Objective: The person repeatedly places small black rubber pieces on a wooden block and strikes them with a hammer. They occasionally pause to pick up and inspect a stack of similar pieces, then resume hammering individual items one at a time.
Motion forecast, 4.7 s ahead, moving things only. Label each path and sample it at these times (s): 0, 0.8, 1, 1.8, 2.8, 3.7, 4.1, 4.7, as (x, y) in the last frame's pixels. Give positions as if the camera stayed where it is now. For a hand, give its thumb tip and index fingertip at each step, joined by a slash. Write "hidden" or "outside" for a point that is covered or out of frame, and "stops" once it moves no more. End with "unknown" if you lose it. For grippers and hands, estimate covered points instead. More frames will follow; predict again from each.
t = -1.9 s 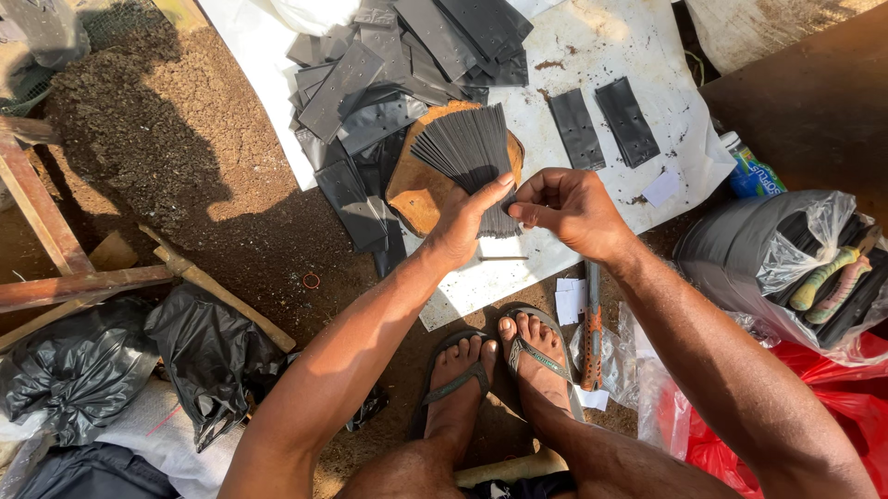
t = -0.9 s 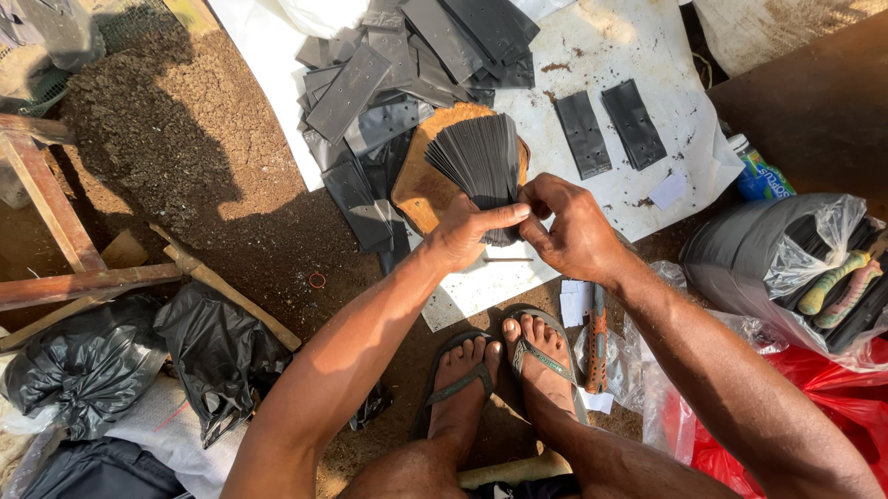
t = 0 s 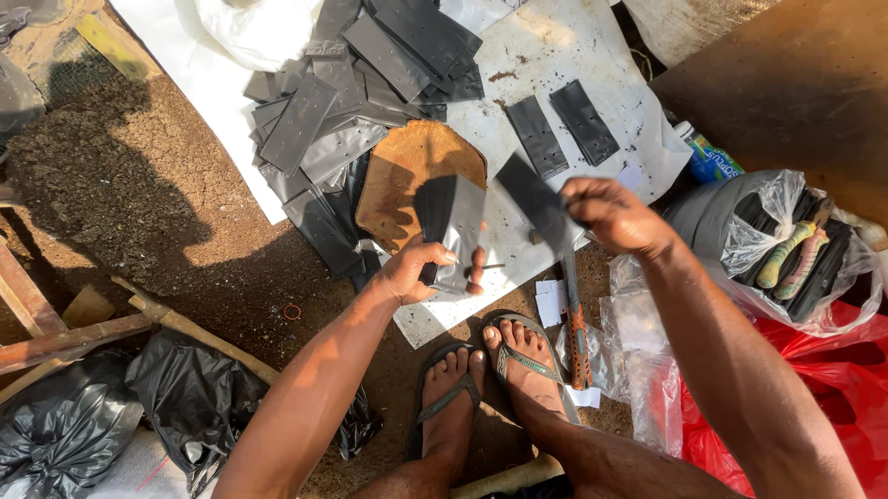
fanned stack of black strips: (450, 225) (433, 185) (437, 182) (441, 184) (442, 185) (440, 185) (433, 182) (448, 212)
thin bundle of black strips: (536, 202) (579, 121) stops
thin bundle of black strips: hidden hidden hidden hidden (473, 185) (473, 186) (463, 180) (472, 205)
left hand: (448, 255)/(478, 236) (449, 188)/(473, 209) (454, 192)/(470, 214) (466, 201)/(480, 224) (474, 244)/(484, 227) (478, 223)/(489, 219) (467, 211)/(479, 226) (469, 248)/(478, 243)
right hand: (575, 209)/(571, 211) (510, 211)/(506, 210) (473, 220)/(478, 218) (481, 219)/(478, 215) (485, 215)/(482, 215) (486, 214)/(486, 215) (472, 241)/(482, 223) (479, 258)/(477, 241)

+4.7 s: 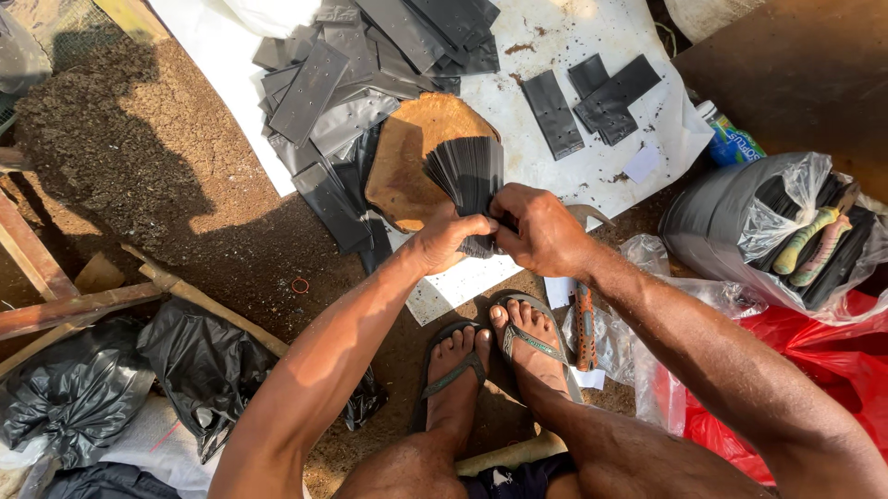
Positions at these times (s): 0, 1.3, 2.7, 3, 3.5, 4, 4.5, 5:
fanned stack of black strips: (469, 186) (435, 154) (463, 150) (468, 160) (463, 177) (435, 149) (469, 148) (467, 148)
thin bundle of black strips: (497, 177) (519, 152) stops
thin bundle of black strips: hidden hidden hidden (494, 186) (528, 187) (579, 128) (537, 141) (537, 141)
left hand: (489, 224)/(498, 220) (463, 175)/(473, 183) (503, 190)/(508, 192) (489, 204)/(494, 209) (461, 208)/(497, 195) (455, 162)/(469, 184) (475, 156)/(489, 185) (475, 154)/(493, 184)
right hand: (499, 234)/(498, 217) (592, 191)/(592, 162) (505, 193)/(501, 188) (503, 204)/(501, 203) (550, 193)/(525, 180) (595, 158)/(591, 160) (495, 183)/(499, 184) (501, 182)/(501, 182)

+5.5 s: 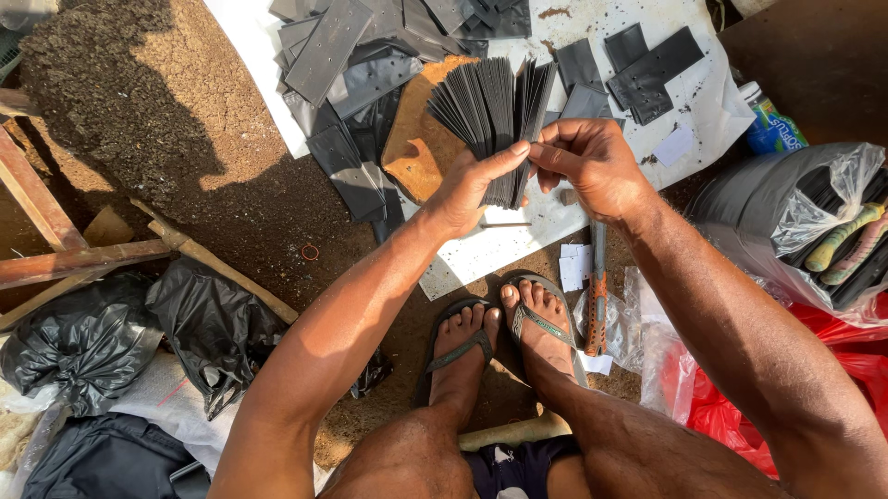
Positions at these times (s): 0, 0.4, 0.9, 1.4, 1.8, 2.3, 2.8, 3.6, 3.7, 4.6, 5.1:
fanned stack of black strips: (494, 119) (496, 118) (496, 113) (500, 126) (499, 138) (495, 154) (468, 117) (499, 118) (499, 118) (499, 125) (499, 126)
thin bundle of black strips: hidden hidden hidden hidden (530, 159) (552, 176) (606, 117) hidden hidden hidden hidden
left hand: (517, 145)/(532, 156) (518, 194)/(533, 168) (517, 192)/(525, 184) (524, 184)/(521, 191) (512, 191)/(514, 203) (489, 187)/(530, 173) (478, 136)/(502, 150) (507, 130)/(523, 165) (507, 129)/(522, 165) (515, 148)/(529, 182) (514, 147)/(532, 179)
right hand: (534, 152)/(531, 153) (537, 149)/(537, 155) (529, 161)/(533, 156) (522, 185)/(536, 186) (523, 195)/(527, 192) (571, 183)/(559, 178) (634, 162)/(643, 148) (527, 155)/(530, 156) (529, 154)/(531, 156) stops

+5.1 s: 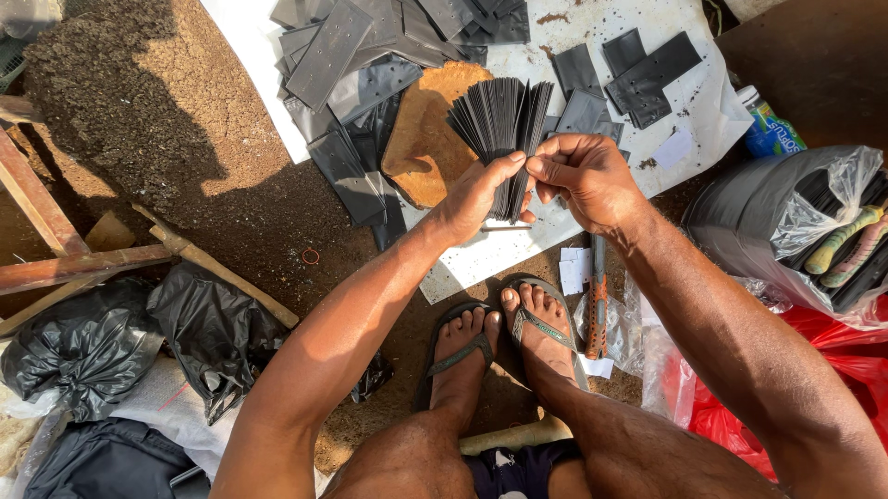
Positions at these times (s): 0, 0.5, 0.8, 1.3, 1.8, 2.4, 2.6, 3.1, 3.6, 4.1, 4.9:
fanned stack of black strips: (499, 133) (501, 133) (500, 133) (503, 138) (461, 129) (473, 123) (477, 122) (481, 126) (484, 128) (487, 132) (493, 128)
thin bundle of black strips: (534, 128) (538, 126) (538, 128) (552, 157) (671, 110) (601, 125) stops
claw hammer with orange grip: (598, 279) (598, 279) (598, 279) (598, 279) (598, 279) (596, 276) (606, 300) stops
left hand: (514, 154)/(532, 185) (520, 157)/(535, 186) (528, 169)/(539, 184) (518, 168)/(537, 179) (488, 151)/(499, 159) (476, 131)/(511, 134) (491, 132)/(516, 129) (502, 143)/(521, 166) (501, 143)/(519, 170) (519, 159)/(533, 187) (510, 193)/(506, 207)
right hand: (536, 163)/(533, 164) (537, 161)/(537, 163) (538, 163)/(536, 164) (546, 165)/(542, 171) (661, 125)/(666, 127) (586, 227)/(615, 189) (600, 249)/(621, 212) (512, 169)/(514, 161) (516, 168)/(518, 168) (523, 169)/(522, 167) (522, 177)/(528, 165)

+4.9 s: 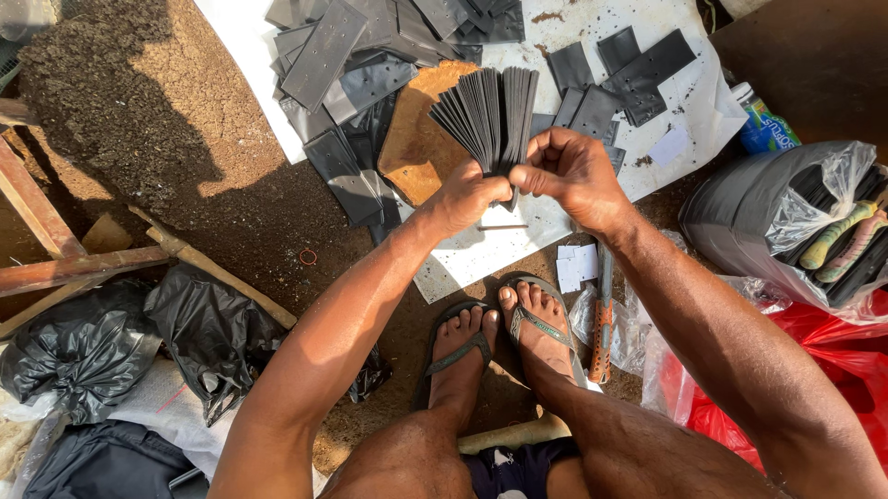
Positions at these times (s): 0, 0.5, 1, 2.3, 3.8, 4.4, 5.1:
fanned stack of black strips: (488, 125) (495, 131) (480, 140) (482, 126) (492, 126) (480, 126) (475, 113)
thin bundle of black strips: (519, 118) (529, 134) (535, 159) (628, 140) stops
thin bundle of black strips: hidden hidden hidden hidden (529, 123) (533, 148) (622, 111)
left hand: (507, 190)/(503, 204) (517, 196)/(512, 207) (497, 157)/(505, 186) (484, 132)/(507, 136) (503, 142)/(522, 173) (497, 140)/(507, 170) (485, 122)/(515, 117)
right hand: (518, 173)/(524, 162) (523, 166)/(533, 166) (520, 171)/(523, 176) (512, 166)/(514, 164) (527, 162)/(524, 162) (536, 161)/(528, 164) (623, 166)/(629, 158)

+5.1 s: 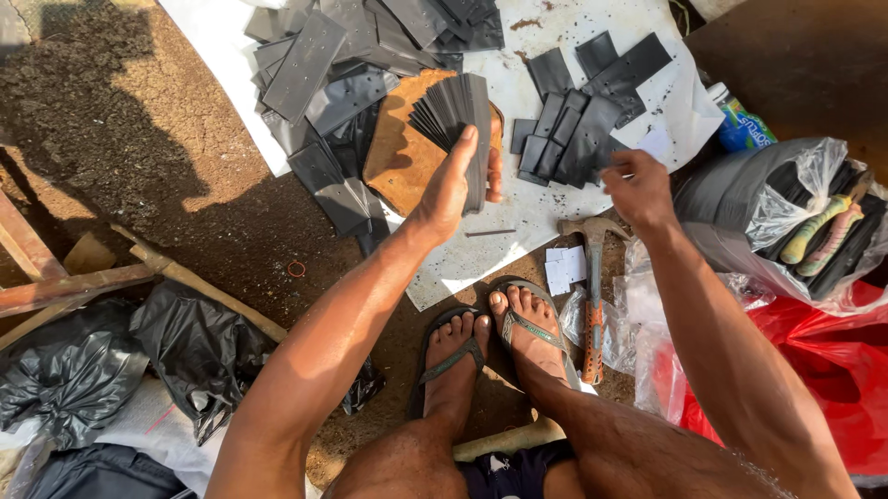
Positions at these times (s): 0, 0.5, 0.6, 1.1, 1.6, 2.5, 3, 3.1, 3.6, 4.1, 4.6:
fanned stack of black strips: (458, 123) (474, 131) (472, 133) (477, 136) (467, 136) (470, 136) (454, 134) (458, 132) (480, 143) (453, 139) (464, 143)
thin bundle of black strips: hidden hidden hidden (509, 131) (510, 147) (503, 154) (583, 142) (587, 154) stops
left hand: (468, 132)/(498, 126) (485, 146)/(511, 172) (484, 145)/(512, 167) (498, 157)/(515, 190) (491, 183)/(495, 195) (495, 167)/(496, 199) (470, 145)/(495, 161) (465, 143)/(495, 150) (490, 156)/(513, 167) (476, 148)/(475, 191) (494, 169)/(480, 195)
right hand: (606, 171)/(612, 162) (499, 173)/(503, 168) (498, 174)/(502, 169) (507, 169)/(506, 170) (515, 167)/(514, 167) (503, 184)/(506, 180) (610, 154)/(602, 134) (616, 154)/(624, 124) (503, 178)/(513, 144) (515, 185)/(519, 172) (505, 195)/(514, 190)

